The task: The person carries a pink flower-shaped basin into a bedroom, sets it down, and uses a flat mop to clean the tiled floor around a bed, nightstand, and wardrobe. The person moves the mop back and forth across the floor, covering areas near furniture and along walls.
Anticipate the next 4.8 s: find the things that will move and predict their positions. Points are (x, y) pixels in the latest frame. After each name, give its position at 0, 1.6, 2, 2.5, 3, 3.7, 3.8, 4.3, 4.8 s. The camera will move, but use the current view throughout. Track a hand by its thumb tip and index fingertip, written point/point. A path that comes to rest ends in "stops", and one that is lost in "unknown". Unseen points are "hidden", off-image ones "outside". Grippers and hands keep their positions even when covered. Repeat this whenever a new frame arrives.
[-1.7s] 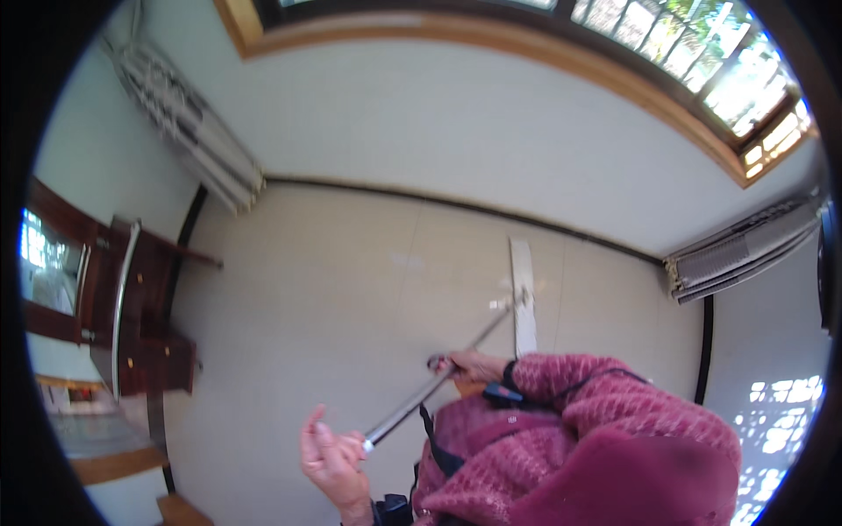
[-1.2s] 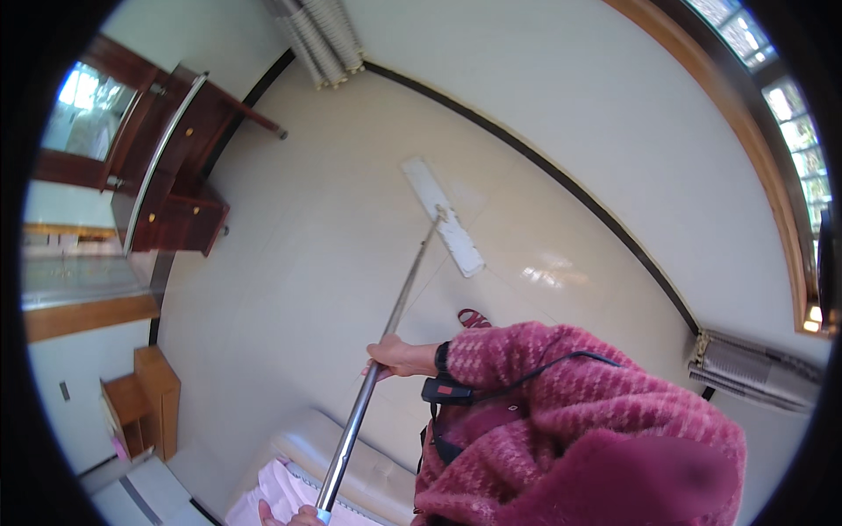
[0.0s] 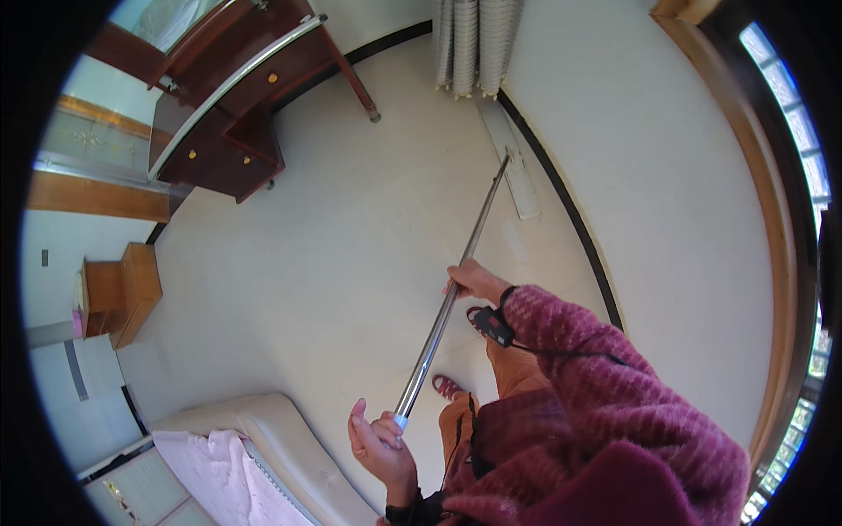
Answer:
flat mop with metal handle: (475, 237) (405, 96) (377, 88) (377, 159) (392, 263) (272, 188) (263, 177) (267, 202) (348, 272)
left hand: (351, 425)/(363, 407) (316, 202)/(334, 195) (300, 179)/(312, 171) (333, 325)/(348, 318) (370, 460)/(357, 455) (189, 345)/(197, 337) (182, 317)/(191, 311) (267, 338)/(261, 338) (441, 455)/(419, 460)
right hand: (448, 274)/(449, 283) (409, 139)/(410, 144) (387, 123)/(388, 127) (382, 201)/(396, 200) (401, 315)/(413, 312) (288, 224)/(289, 229) (282, 209)/(283, 214) (287, 231)/(299, 232) (384, 328)/(389, 317)

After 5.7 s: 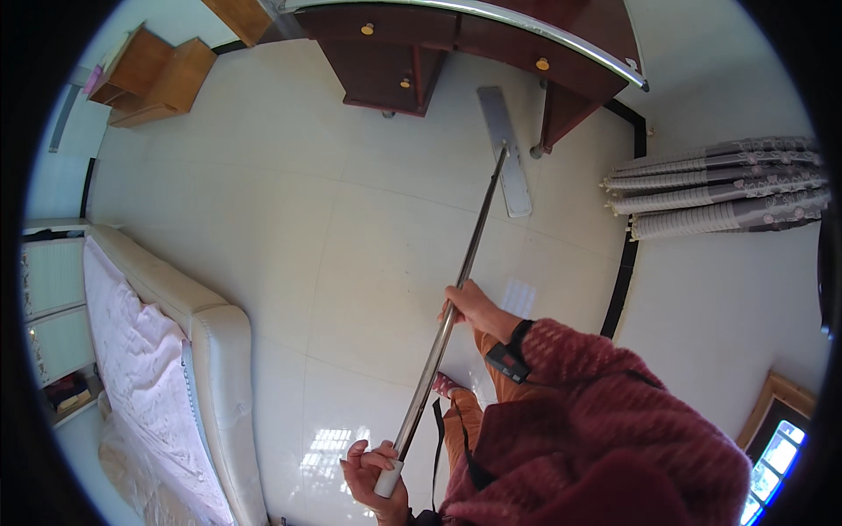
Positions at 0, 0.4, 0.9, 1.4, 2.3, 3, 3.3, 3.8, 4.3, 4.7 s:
flat mop with metal handle: (468, 260) (434, 336) (382, 437) (570, 378) (575, 258) (546, 370) (474, 443) (471, 482) (523, 430) (503, 335)
left hand: (351, 470)/(353, 450) outside outside outside (500, 432)/(511, 429) (479, 516)/(457, 509) outside outside outside outside
right hand: (445, 293)/(447, 301) (416, 364)/(422, 365) (368, 472)/(372, 475) (500, 411)/(497, 416) (541, 282)/(541, 289) (523, 402)/(524, 395) (451, 464)/(459, 459) (444, 483)/(444, 488) (482, 432)/(480, 437) (468, 344)/(468, 354)

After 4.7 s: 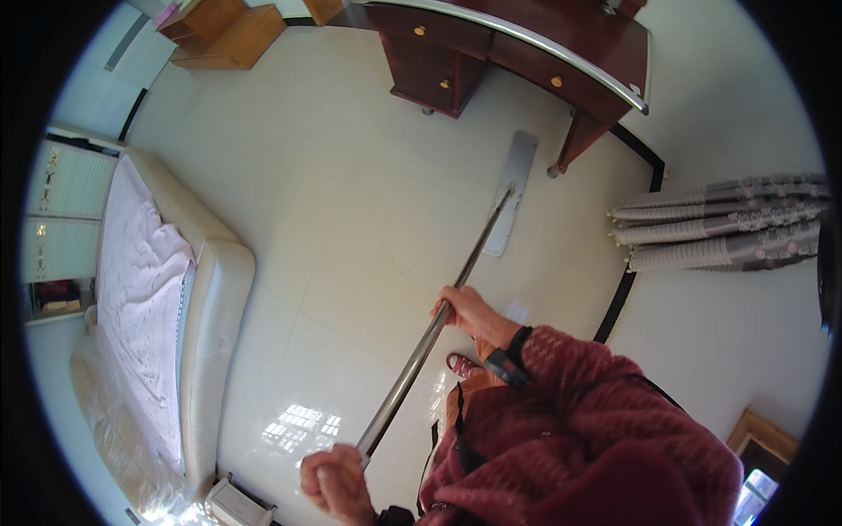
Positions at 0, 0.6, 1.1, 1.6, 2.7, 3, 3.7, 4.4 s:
flat mop with metal handle: (467, 268) (444, 145) (383, 243) (446, 339) (456, 395) (329, 269) (498, 425) (532, 495)
left hand: (318, 463)/(332, 452) (366, 295)/(379, 287) outside/(351, 516) outside/(590, 517) outside (464, 432)/(437, 432) (719, 471)/(707, 477) (682, 487)/(673, 494)
right hand: (441, 294)/(439, 303) (446, 185)/(447, 194) (407, 294)/(411, 302) (454, 299)/(458, 298) (488, 392)/(493, 383) (359, 260)/(366, 262) (545, 411)/(550, 411) (564, 467)/(564, 467)

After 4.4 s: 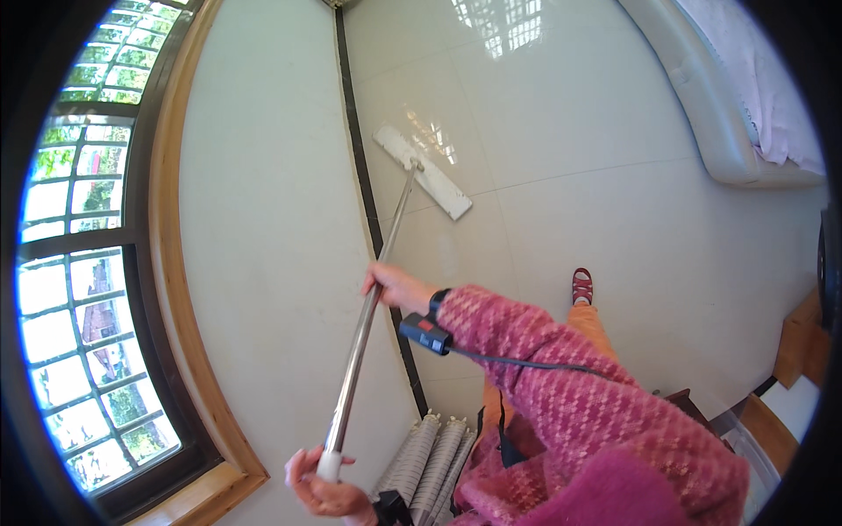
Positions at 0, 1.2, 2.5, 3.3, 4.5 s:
flat mop with metal handle: (389, 243) (714, 212) (716, 235) (423, 289) (711, 246)
left hand: (311, 475)/(298, 451) (596, 191)/(603, 162) (609, 221)/(616, 196) outside (648, 294)/(654, 246)
right hand: (367, 274)/(370, 276) (659, 216)/(665, 223) (665, 242)/(669, 247) (383, 340)/(388, 342) (651, 246)/(653, 248)

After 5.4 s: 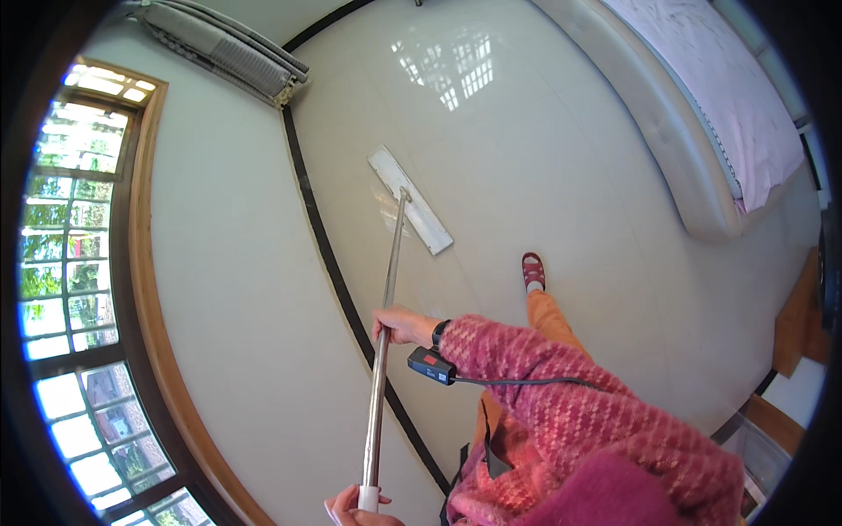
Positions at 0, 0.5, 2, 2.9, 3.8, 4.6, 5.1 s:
flat mop with metal handle: (391, 283) (477, 75) (715, 292) (798, 341) (803, 333) (813, 318) (786, 385)
left hand: (354, 509)/(348, 488) (432, 168)/(440, 154) (696, 223)/(678, 212) unknown
right hand: (374, 319)/(374, 324) (451, 112)/(458, 114) (672, 267)/(673, 271) (772, 308)/(770, 303) (786, 305)/(785, 303) (789, 295)/(791, 294) (763, 367)/(765, 364)

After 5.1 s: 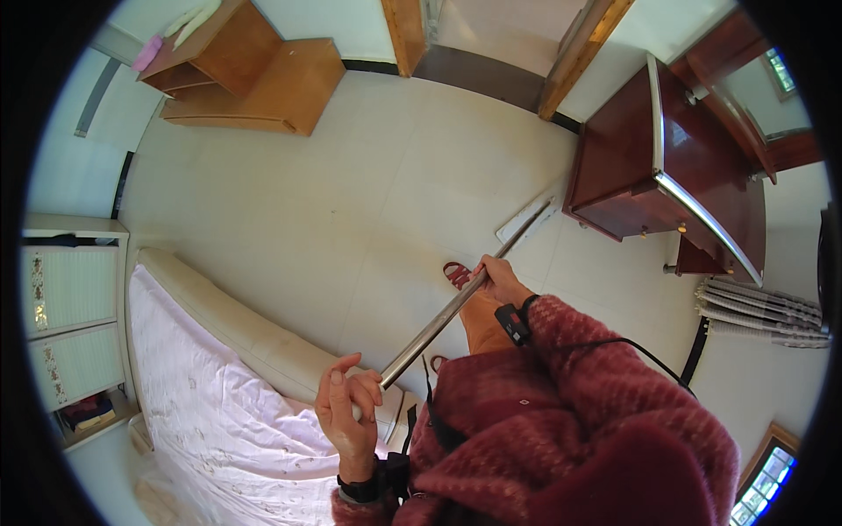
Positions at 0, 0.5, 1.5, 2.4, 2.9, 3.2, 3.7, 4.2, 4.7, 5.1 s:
flat mop with metal handle: (503, 251) (369, 235) (453, 93) (391, 105) (428, 104) (468, 86) (361, 118) (355, 140) (308, 203) (303, 199)
left hand: (331, 380)/(355, 363) (234, 484)/(246, 458) (297, 158)/(325, 160) (195, 226)/(229, 240) (199, 196)/(223, 205) (286, 171)/(307, 163) (261, 288)/(278, 284) (332, 320)/(342, 308) (251, 460)/(275, 440) (225, 450)/(236, 423)
right hand: (481, 263)/(477, 268) (353, 292)/(355, 297) (442, 141)/(439, 144) (366, 165)/(375, 172) (395, 152)/(402, 163) (449, 134)/(452, 145) (361, 172)/(371, 179) (373, 189)/(385, 192) (329, 259)/(337, 266) (334, 250)/(338, 255)

